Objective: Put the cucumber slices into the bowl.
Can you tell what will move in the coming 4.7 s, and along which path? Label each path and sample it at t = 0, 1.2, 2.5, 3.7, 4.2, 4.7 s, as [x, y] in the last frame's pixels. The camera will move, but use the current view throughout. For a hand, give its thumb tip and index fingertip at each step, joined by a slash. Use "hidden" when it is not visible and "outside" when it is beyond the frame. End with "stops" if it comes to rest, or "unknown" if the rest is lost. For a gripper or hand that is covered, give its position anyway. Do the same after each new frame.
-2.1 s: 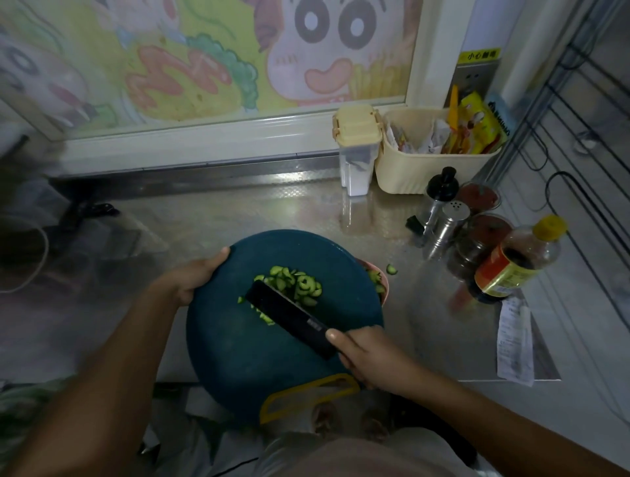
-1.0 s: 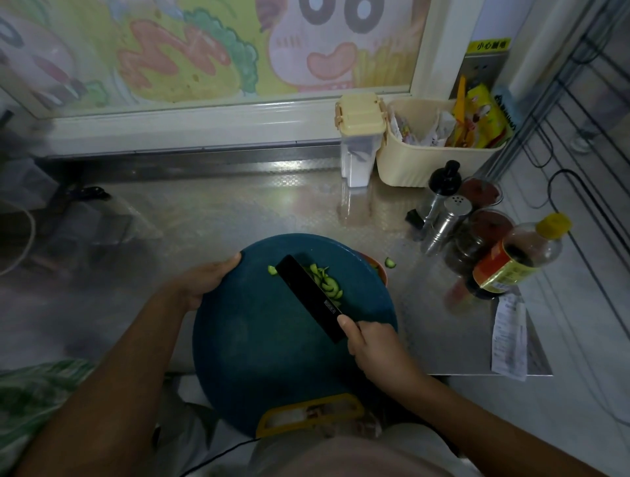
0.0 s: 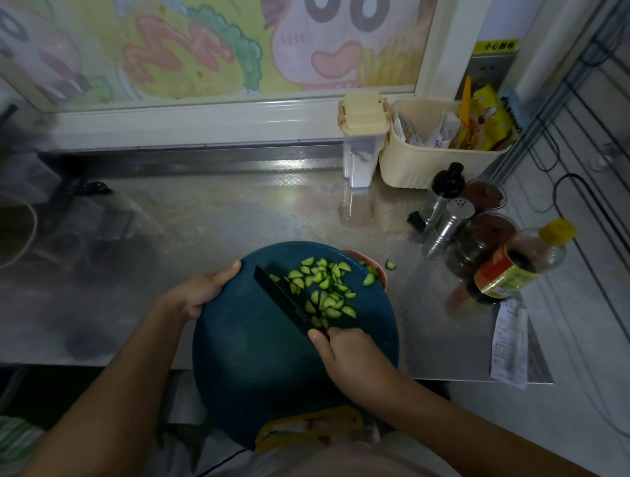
round teal cutting board: [293, 342] [306, 317] [274, 352] [250, 341] [266, 355] [272, 357]
black kitchen knife: [290, 307] [282, 291] [346, 322] [371, 289] [345, 310] [364, 310]
pile of cucumber slices: [325, 287] [320, 265] [297, 283] [277, 269] [300, 284] [304, 291]
left hand: [247, 270]/[258, 288] [241, 261]/[255, 282] [214, 284]/[222, 304] [197, 265]/[208, 284] [241, 263]/[241, 285] [254, 263]/[252, 285]
right hand: [309, 329]/[329, 359] [293, 319]/[304, 334] [373, 344]/[382, 347] [398, 310]/[405, 335] [381, 322]/[389, 349] [396, 324]/[401, 344]

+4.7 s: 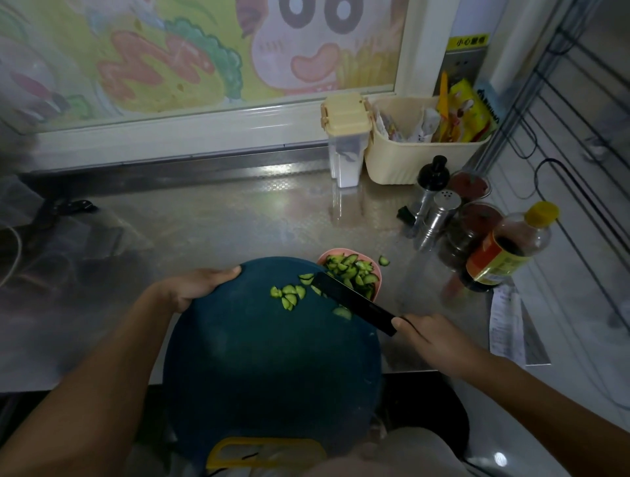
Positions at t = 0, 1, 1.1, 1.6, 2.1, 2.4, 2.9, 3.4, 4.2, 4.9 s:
round teal cutting board: [272, 362] [262, 352] [262, 351] [265, 356] [265, 358] [265, 356] [270, 353] [274, 355] [274, 361] [265, 354]
black kitchen knife: [360, 307] [366, 305] [366, 316] [370, 300] [372, 306] [376, 315] [328, 326] [347, 307] [335, 301] [365, 284]
pile of cucumber slices: [299, 292] [286, 282] [286, 281] [291, 288] [293, 292] [292, 289] [296, 285] [325, 278] [347, 276] [352, 276]
left hand: [247, 268]/[247, 291] [239, 264]/[235, 287] [237, 260]/[235, 284] [247, 265]/[243, 287] [249, 268]/[248, 289] [244, 269]/[245, 289] [253, 261]/[248, 283] [255, 266]/[255, 284] [250, 268]/[253, 288] [244, 262]/[246, 283]
right hand: [393, 317]/[399, 337] [401, 319]/[410, 343] [403, 327]/[417, 346] [403, 314]/[406, 326] [411, 319]/[412, 335] [410, 333]/[410, 338] [362, 342]/[362, 343] [378, 329]/[384, 345] [358, 323]/[367, 344] [386, 306]/[388, 322]

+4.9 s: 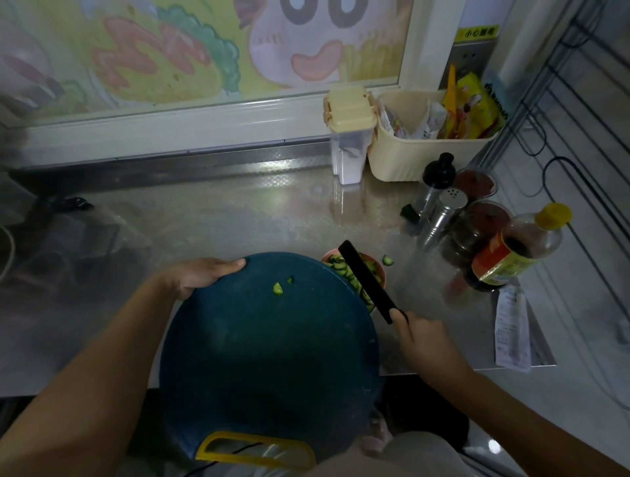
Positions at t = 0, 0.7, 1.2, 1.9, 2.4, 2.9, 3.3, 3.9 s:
round teal cutting board: [270, 357] [273, 350] [291, 337] [308, 332] [277, 362] [262, 320] [223, 259] [220, 298]
black kitchen knife: [371, 285] [330, 299] [290, 300] [347, 299] [380, 302] [394, 276] [367, 251] [341, 243]
tiny cucumber scrap: [290, 280] [288, 272] [284, 269] [279, 265] [270, 284] [230, 256] [176, 218] [211, 238]
left hand: [247, 264]/[248, 284] [247, 262]/[246, 278] [238, 258]/[247, 281] [233, 279]/[251, 294] [220, 285]/[231, 302] [180, 274]/[206, 292] [137, 239]/[159, 256] [177, 245]/[173, 258]
right hand: [392, 309]/[394, 324] [362, 312]/[378, 315] [314, 323]/[329, 340] [365, 327]/[372, 330] [401, 326]/[402, 343] [416, 305]/[423, 328] [389, 279]/[407, 301] [354, 271]/[367, 272]

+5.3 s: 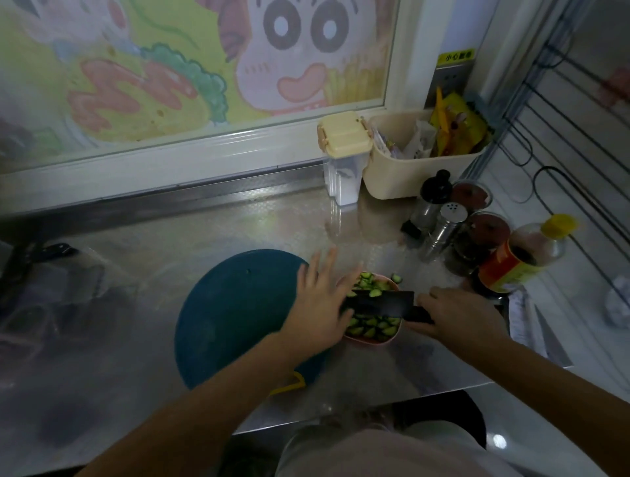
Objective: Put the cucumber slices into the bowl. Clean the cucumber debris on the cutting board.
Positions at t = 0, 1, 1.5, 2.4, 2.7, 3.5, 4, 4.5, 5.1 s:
round teal cutting board: [254, 325] [254, 325] [254, 325] [254, 325] [254, 325] [260, 326] [308, 357] outside outside
black kitchen knife: [389, 305] [435, 303] [426, 284] [379, 246] [372, 233] [348, 262] [374, 298] [493, 421] outside
small pink bowl: [371, 312] [371, 312] [366, 309] [297, 232] [296, 212] [293, 198] stops
pile of cucumber slices: [371, 314] [371, 314] [371, 314] [297, 228] [296, 208] [293, 196] stops
tiny cucumber scrap: [248, 270] [248, 270] [248, 270] hidden hidden [250, 269] [288, 291] [410, 404] outside
left hand: [354, 306]/[361, 259] [372, 298]/[369, 272] [336, 301]/[329, 291] [273, 246]/[264, 242] [272, 211]/[268, 217] [223, 302]/[197, 327] [240, 320]/[234, 344] [337, 414]/[331, 430] outside
right hand: [403, 325]/[418, 309] [467, 312]/[488, 342] [456, 294]/[467, 324] [403, 255]/[418, 284] [393, 242]/[404, 268] [363, 285]/[371, 300] [388, 325]/[393, 338] outside outside

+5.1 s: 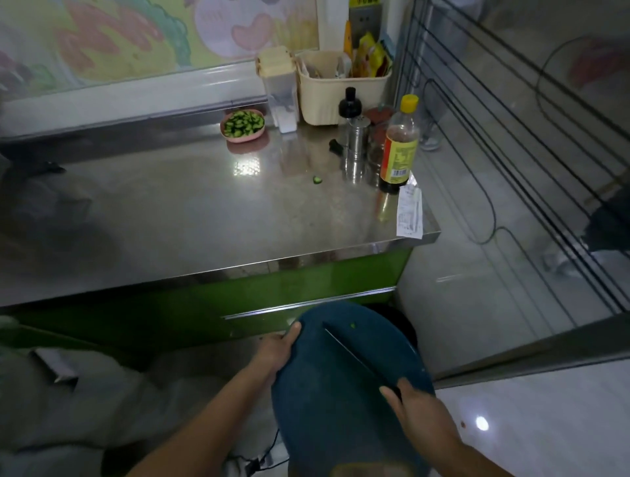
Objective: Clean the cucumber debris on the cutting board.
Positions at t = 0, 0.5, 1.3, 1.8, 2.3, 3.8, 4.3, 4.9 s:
round teal cutting board: [352, 395] [355, 396] [325, 364] [238, 252] [223, 205] stops
black kitchen knife: [359, 360] [390, 363] [410, 326] [359, 203] [340, 167] [342, 154] [367, 182] [419, 344]
dark green cucumber end piece: [336, 147] [336, 147] [336, 147] [336, 147] [336, 147] [321, 151] [311, 173] [311, 173]
tiny cucumber scrap: [353, 326] [380, 327] hidden hidden hidden hidden hidden hidden
left hand: [302, 321]/[300, 347] [306, 326]/[307, 346] [278, 299]/[283, 322] [184, 206]/[178, 234] [175, 167]/[167, 185] [257, 217]/[245, 179] [270, 214]/[270, 198] [331, 321]/[323, 320]
right hand: [381, 379]/[399, 411] [394, 386]/[404, 403] [425, 364]/[441, 385] [377, 235]/[387, 255] [362, 180]/[366, 197] [366, 176]/[364, 168] [372, 217]/[383, 211] [421, 368]/[428, 381]

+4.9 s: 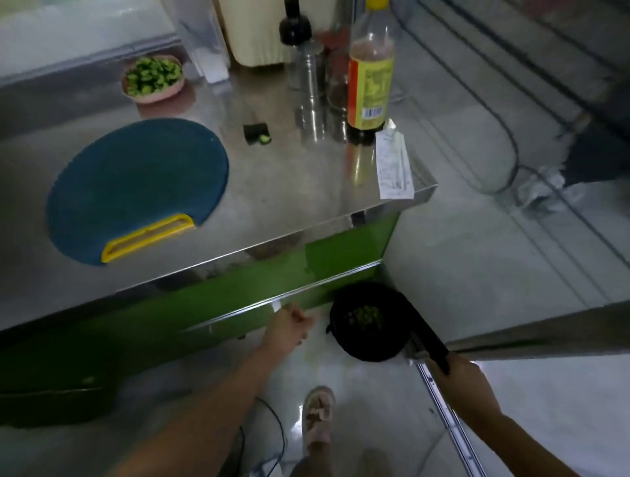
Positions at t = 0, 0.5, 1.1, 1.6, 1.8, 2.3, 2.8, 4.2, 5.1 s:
black kitchen knife: [423, 329] [400, 323] [391, 322] [377, 300] [342, 208] [277, 103] [263, 109] [288, 183] [316, 238]
black trash bin: [371, 321] [371, 321] [364, 342] [347, 369] [324, 370] [266, 336] [267, 333] [264, 329] [276, 325]
dark green cucumber end piece: [255, 133] [255, 133] [255, 133] [255, 133] [255, 133] [255, 133] [255, 133] [261, 204] hidden
single small cucumber slice: [265, 139] [265, 139] [265, 139] [265, 139] [265, 139] [265, 139] [265, 139] [278, 199] [275, 249]
left hand: [312, 319]/[301, 321] [341, 328]/[330, 332] [328, 336]/[327, 339] [283, 360]/[286, 356] [253, 361]/[255, 357] [194, 342]/[210, 328] [197, 336]/[213, 324] [197, 337]/[208, 331] [212, 335]/[217, 331]
right hand: [431, 360]/[440, 374] [396, 334]/[406, 340] [397, 340]/[408, 345] [405, 338]/[409, 335] [357, 262]/[371, 260] [299, 126]/[305, 129] [290, 120]/[297, 122] [322, 205]/[326, 196] [357, 254]/[359, 249]

